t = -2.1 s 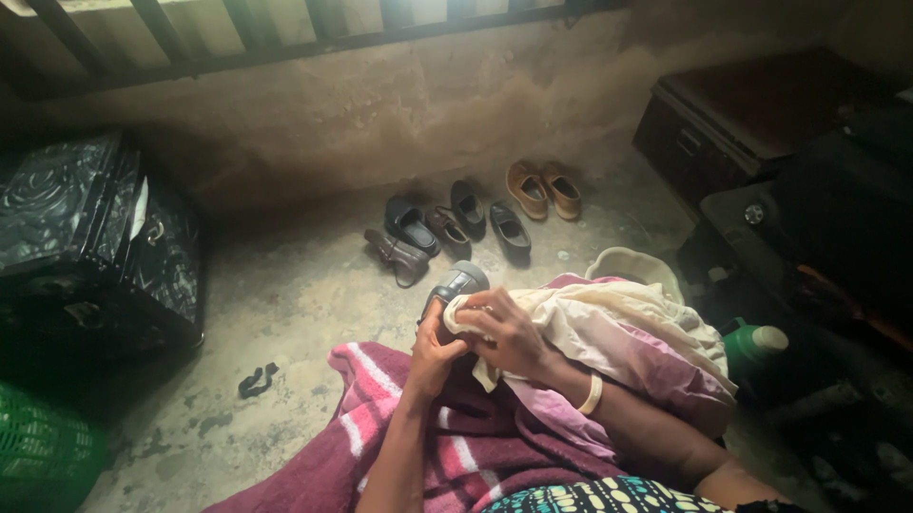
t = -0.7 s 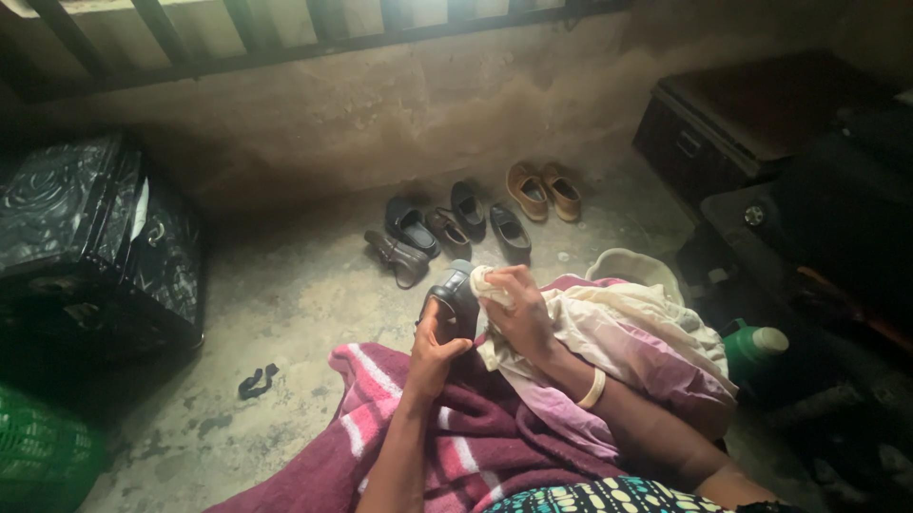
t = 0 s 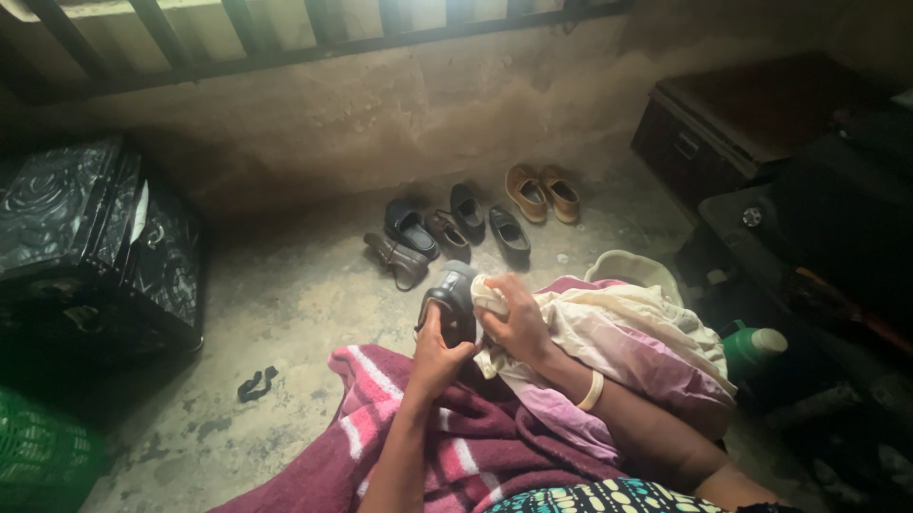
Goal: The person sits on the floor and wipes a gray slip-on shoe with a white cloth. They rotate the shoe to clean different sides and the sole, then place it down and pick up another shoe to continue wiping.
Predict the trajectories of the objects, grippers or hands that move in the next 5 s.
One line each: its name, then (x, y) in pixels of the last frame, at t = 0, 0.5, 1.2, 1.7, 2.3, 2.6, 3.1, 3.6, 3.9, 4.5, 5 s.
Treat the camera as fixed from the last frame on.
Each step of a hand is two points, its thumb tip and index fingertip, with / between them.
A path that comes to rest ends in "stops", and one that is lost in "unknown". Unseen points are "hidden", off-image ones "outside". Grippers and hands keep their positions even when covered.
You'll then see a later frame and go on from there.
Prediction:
gray slip-on shoe: (451, 299) (438, 313) (439, 287) (457, 286) (432, 326) (411, 325) (420, 319) (433, 307) stops
white and pink cloth: (588, 323) (584, 328) (591, 322) (593, 323) (595, 317) (594, 303) (594, 320) (603, 318) (593, 317) (599, 320) (600, 319)
left hand: (475, 350)/(459, 310) (453, 351)/(451, 351) (471, 347)/(454, 295) (489, 359)/(482, 305) (498, 340)/(497, 339) (480, 342)/(483, 344) (489, 327)/(478, 339) (487, 328)/(470, 349) (495, 329)/(474, 349) (497, 331)/(493, 347) (494, 328)/(500, 340)
right hand: (476, 313)/(483, 285) (478, 339)/(460, 302) (486, 304)/(483, 270) (489, 307)/(490, 273) (478, 310)/(471, 278) (452, 334)/(436, 293) (459, 287)/(460, 269) (478, 269)/(482, 258) (457, 287)/(454, 278) (472, 276)/(472, 270) (466, 284)/(463, 279)

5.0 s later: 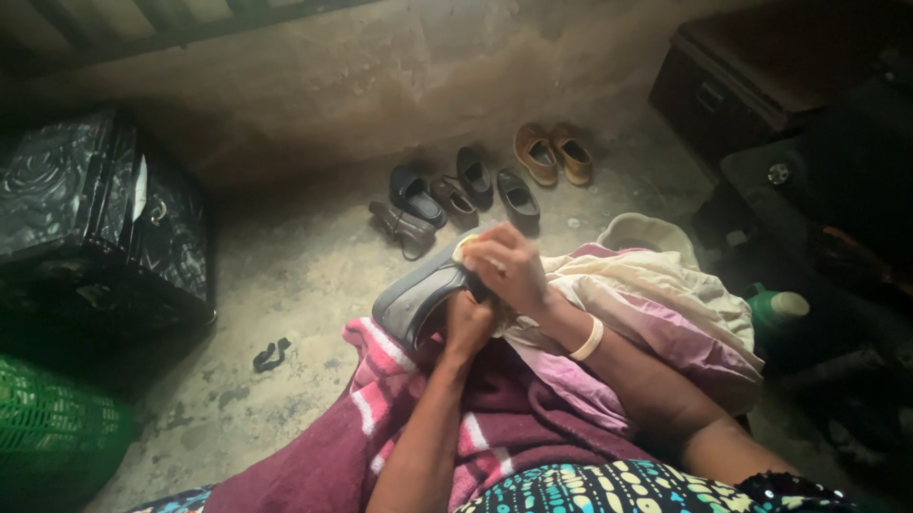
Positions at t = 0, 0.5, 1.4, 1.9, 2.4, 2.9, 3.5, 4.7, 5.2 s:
left hand: (498, 301)/(504, 312) (496, 300)/(495, 319) (493, 298)/(495, 317) (494, 298)/(498, 316) (497, 295)/(492, 317) (488, 296)/(488, 315) (490, 294)/(486, 317) (486, 287)/(471, 310) (469, 286)/(452, 303)
right hand: (467, 257)/(464, 252) (464, 263)/(462, 259) (464, 278)/(454, 271) (464, 271)/(464, 266) (469, 258)/(470, 253) (472, 250)/(472, 246) (471, 255)/(471, 250) (479, 242)/(500, 252) (472, 269)/(458, 254)

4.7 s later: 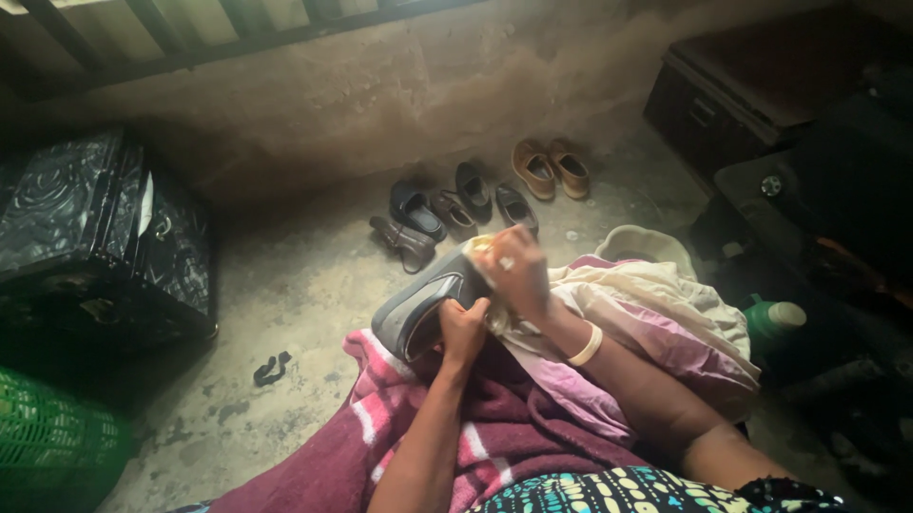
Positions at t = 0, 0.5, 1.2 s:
left hand: (484, 297)/(469, 319) (468, 296)/(450, 312) (470, 294)/(451, 309)
right hand: (477, 251)/(498, 261) (470, 277)/(457, 263) (481, 259)/(475, 242)

